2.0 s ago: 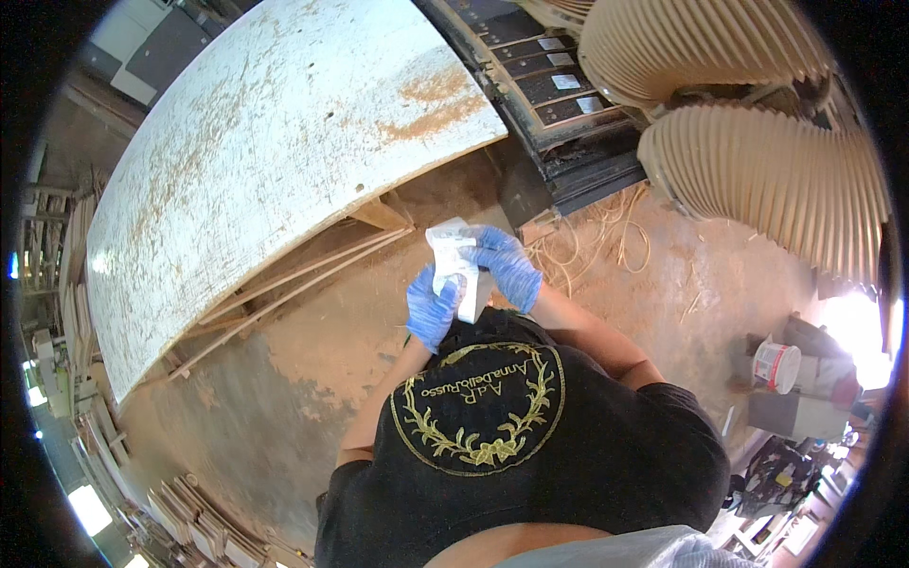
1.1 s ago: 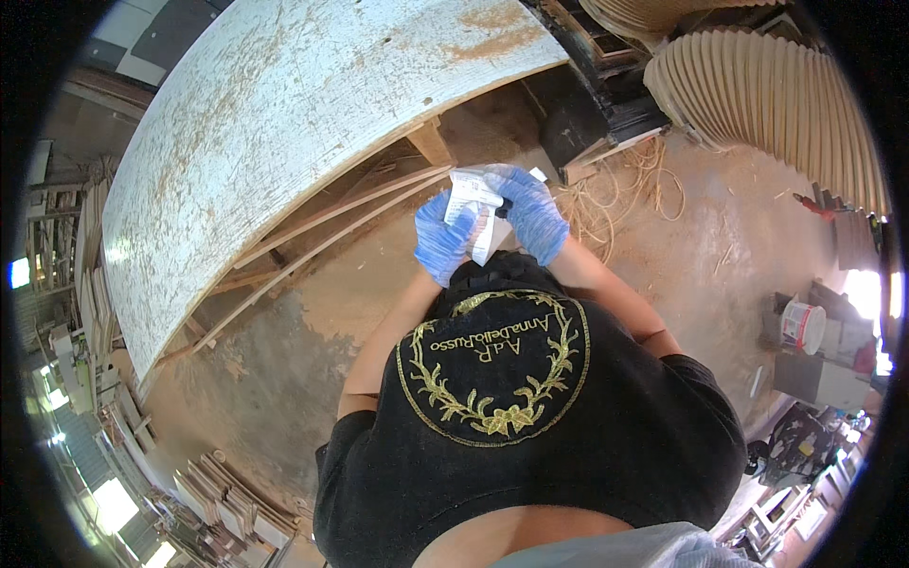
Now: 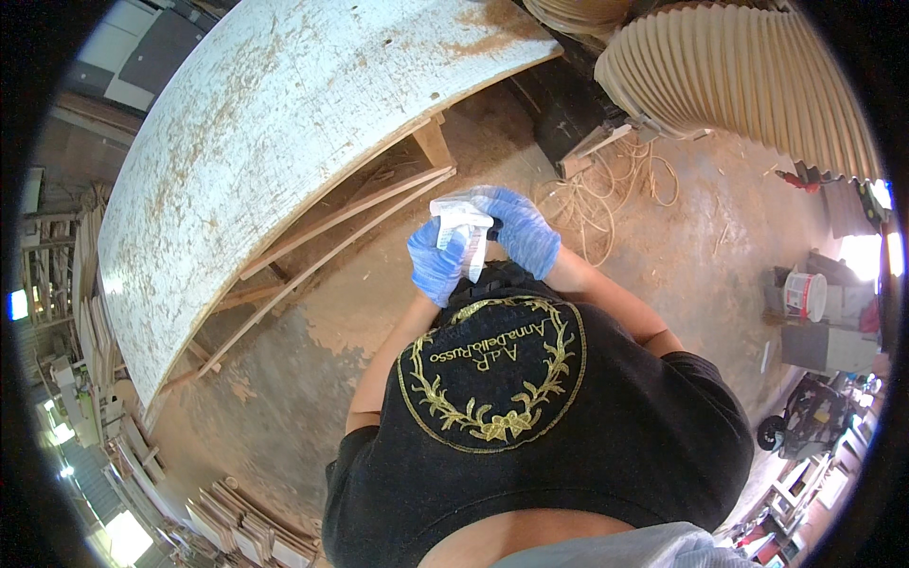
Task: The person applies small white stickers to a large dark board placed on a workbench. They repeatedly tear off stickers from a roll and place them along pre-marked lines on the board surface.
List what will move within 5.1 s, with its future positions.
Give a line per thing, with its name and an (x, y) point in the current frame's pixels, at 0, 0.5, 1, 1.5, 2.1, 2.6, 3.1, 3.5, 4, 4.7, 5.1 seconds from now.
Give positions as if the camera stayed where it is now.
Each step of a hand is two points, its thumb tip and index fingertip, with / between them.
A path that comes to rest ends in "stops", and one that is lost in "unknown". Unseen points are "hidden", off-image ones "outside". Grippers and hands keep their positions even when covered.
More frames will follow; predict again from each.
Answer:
strip of white labels on backing paper: (462, 230) (466, 249) (480, 251) (483, 243) (477, 218) (478, 230) (479, 231) (477, 229) (467, 202) (494, 16) (493, 8)
small white sticker: hidden (458, 203) (480, 215) (482, 208) (530, 147) (520, 161) (510, 168) (505, 170) (516, 139) outside outside
left hand: (464, 227)/(463, 219) (468, 240)/(461, 231) (482, 233)/(471, 223) (467, 230)/(459, 205) (466, 233)/(461, 214) (476, 236)/(470, 223) (477, 234)/(473, 226) (476, 234)/(470, 224) (465, 204)/(463, 196) (489, 6)/(485, 7) (486, 2)/(483, 5)
right hand: (481, 202)/(471, 192) (480, 216)/(474, 187) (491, 203)/(487, 194) (488, 186)/(488, 186) (541, 151)/(526, 159) (538, 169)/(527, 175) (533, 176)/(524, 180) (529, 176)/(520, 181) (539, 150)/(532, 149) (567, 9)/(560, 9) outside

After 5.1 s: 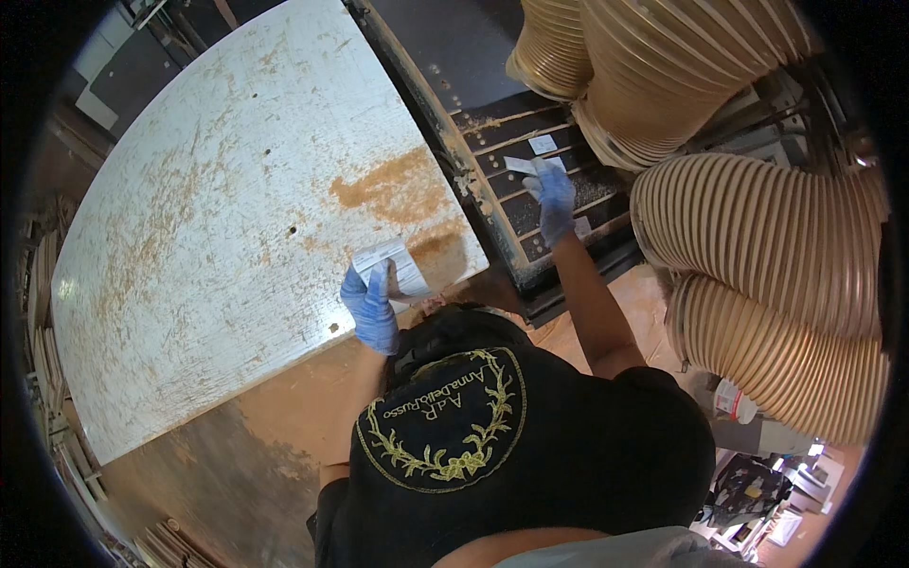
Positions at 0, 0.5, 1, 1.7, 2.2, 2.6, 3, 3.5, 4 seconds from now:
strip of white labels on backing paper: (391, 270) (386, 262) (383, 263) (387, 266) (389, 265) (389, 268) (394, 259) (396, 245) (393, 264)
small white sticker: (520, 166) (502, 102) (564, 94) (565, 98) (537, 120) stops
left hand: (380, 265)/(381, 255) (376, 259)/(375, 250) (373, 261)/(369, 252) (376, 265)/(371, 253) (377, 263)/(372, 251) (377, 265)/(371, 254) (381, 250)/(379, 246) (390, 236)/(382, 226) (393, 263)/(388, 259)
right hand: (539, 168)/(534, 164) (513, 103)/(514, 99) (574, 95)/(575, 92) (575, 102)/(576, 99) (539, 118)/(547, 114) (536, 129)/(546, 112) (522, 135)/(543, 116) (414, 237)/(403, 202) (496, 112)/(494, 113)

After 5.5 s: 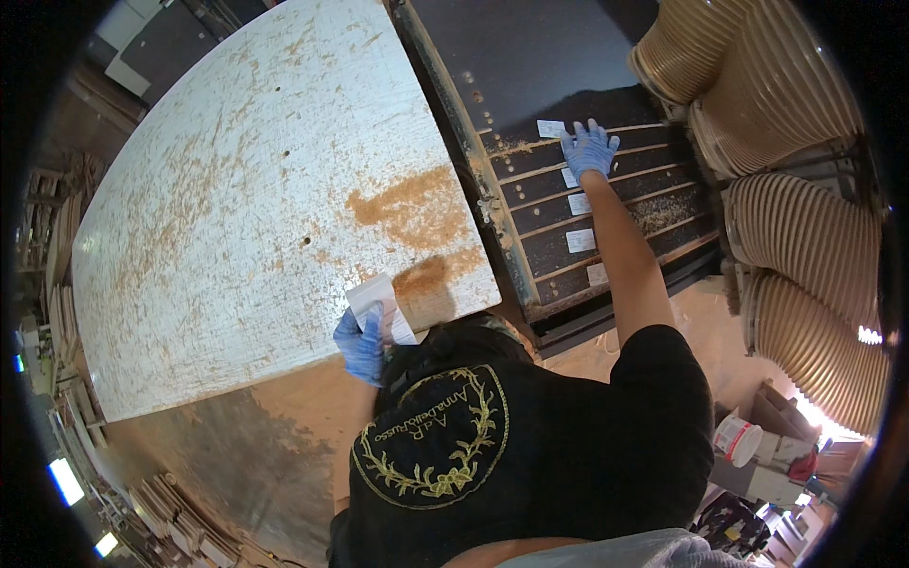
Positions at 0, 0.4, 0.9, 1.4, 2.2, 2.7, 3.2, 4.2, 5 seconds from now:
strip of white labels on backing paper: (379, 305) (378, 308) (349, 342) (320, 415) (421, 481) (465, 511) (458, 526) (463, 532) (471, 528)
small white sticker: hidden hidden hidden hidden hidden hidden (498, 532) (478, 532) (487, 528)
left hand: (375, 307)/(373, 298) (374, 309)/(373, 300) (338, 342)/(342, 333) (309, 409)/(310, 390) (419, 491)/(425, 482) (454, 525)/(454, 515) (457, 528)/(459, 517) (469, 531)/(465, 518) (477, 531)/(477, 514)
right hand: (557, 138)/(573, 125) (510, 154)/(532, 120) (426, 269)/(419, 244) (334, 429)/(325, 415) (439, 487)/(442, 478) (500, 499)/(498, 497) (501, 543)/(510, 532) (481, 538)/(485, 534) (487, 532)/(492, 535)

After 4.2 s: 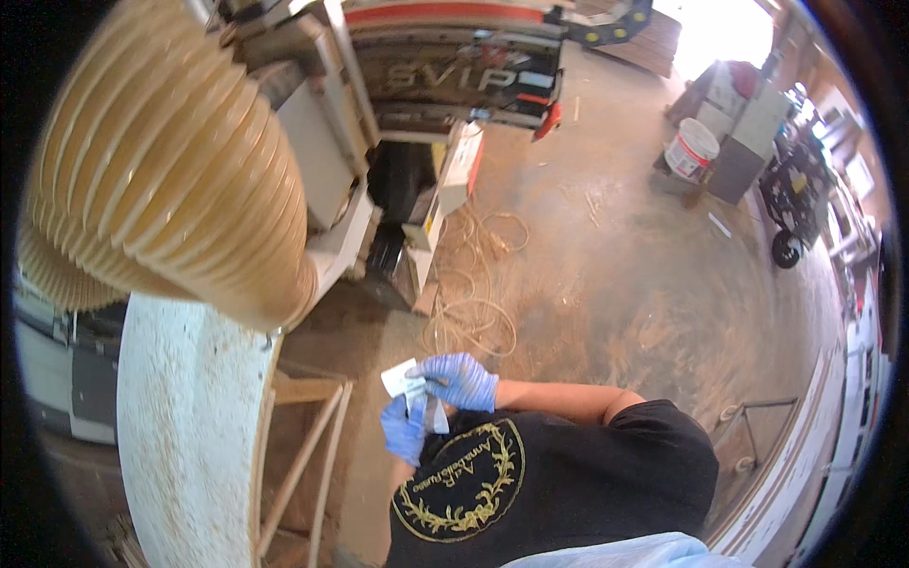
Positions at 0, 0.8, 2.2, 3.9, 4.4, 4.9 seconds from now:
strip of white labels on backing paper: (430, 410) (437, 402) (431, 391) (363, 404) (270, 393) (207, 309)
small white sticker: (402, 378) (402, 383) (389, 395) (308, 380) (233, 353) (219, 217)
left hand: (422, 397)/(417, 396) (434, 393)/(427, 385) (428, 385)/(428, 376) (354, 401)/(364, 393) (261, 389)/(270, 384) (200, 306)/(204, 307)
right hand: (428, 387)/(411, 374) (435, 382)/(424, 371) (442, 352)/(426, 346) (358, 358)/(352, 358) (282, 338)/(279, 340) (249, 208)/(250, 211)

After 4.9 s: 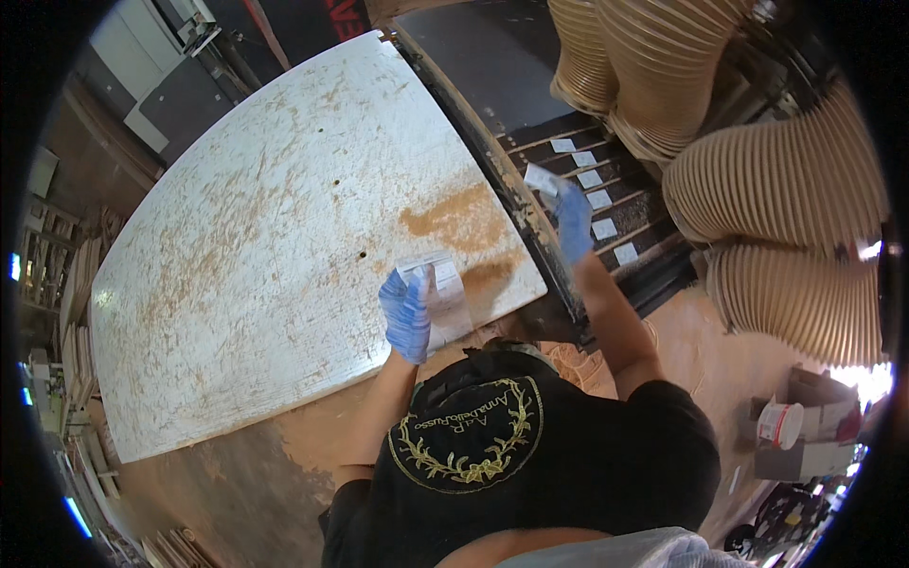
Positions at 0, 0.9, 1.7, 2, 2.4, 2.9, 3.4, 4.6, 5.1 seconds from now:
strip of white labels on backing paper: (433, 284) (442, 246) (446, 248) (443, 247) (445, 229) (457, 226) (448, 258) (441, 256) (436, 243)
small white sticker: (541, 179) (558, 104) (522, 135) stops
small white sticker: hidden hidden hidden hidden hidden (444, 185) (502, 91) (521, 117) (516, 121)
left hand: (428, 272)/(429, 272) (431, 243)/(427, 240) (436, 242)/(437, 242) (434, 240)/(431, 239) (437, 222)/(434, 220) (447, 215)/(442, 215) (439, 251)/(440, 252) (429, 249)/(430, 251) (409, 234)/(415, 236)
right hand: (559, 184)/(549, 180) (568, 108)/(563, 108) (525, 144)/(525, 143) (525, 146)/(534, 131) (504, 168)/(508, 151) (455, 211)/(446, 202) (502, 108)/(501, 105) (523, 134)/(523, 128) (505, 143)/(515, 117)

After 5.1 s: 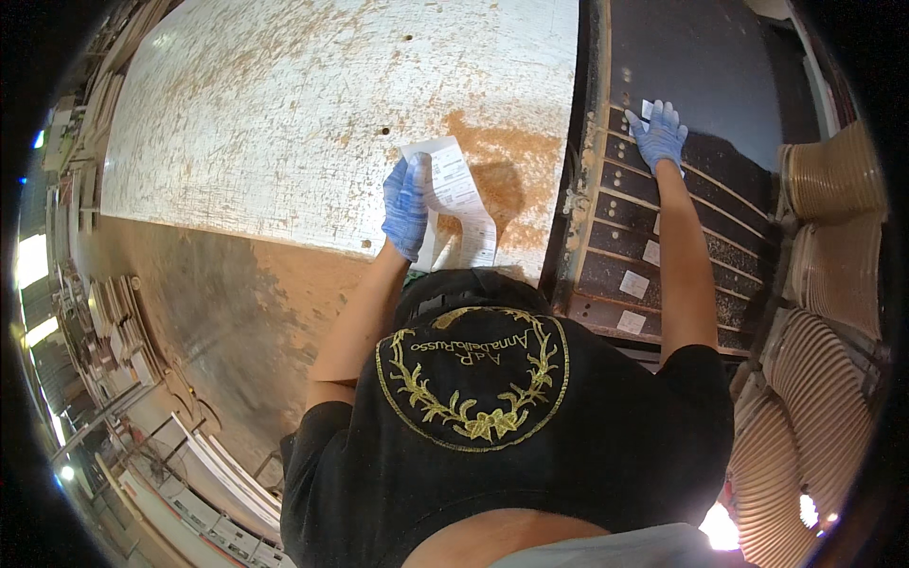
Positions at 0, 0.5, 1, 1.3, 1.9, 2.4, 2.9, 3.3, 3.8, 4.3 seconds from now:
strip of white labels on backing paper: (450, 185) (448, 188) (455, 204) (420, 214) (390, 297) (406, 348) (422, 418) (432, 450) (434, 463) (435, 461)
small white sticker: hidden hidden hidden hidden hidden (490, 371) (445, 416) (455, 459) (459, 470) (457, 480)
left hand: (425, 159)/(436, 159) (417, 150)/(436, 147) (451, 201)/(452, 172) (414, 235)/(422, 220) (381, 309)/(392, 295) (401, 348)/(412, 336) (425, 418)/(438, 411) (437, 452)/(446, 443) (438, 465)/(444, 457) (437, 462)/(446, 454)
right hand: (623, 117)/(655, 101) (499, 162)/(499, 132) (462, 172)/(461, 155) (438, 197)/(440, 185) (409, 294)/(414, 289) (486, 384)/(479, 374) (434, 427)/(446, 428) (447, 465)/(458, 466) (443, 475)/(461, 475) (445, 489)/(458, 482)

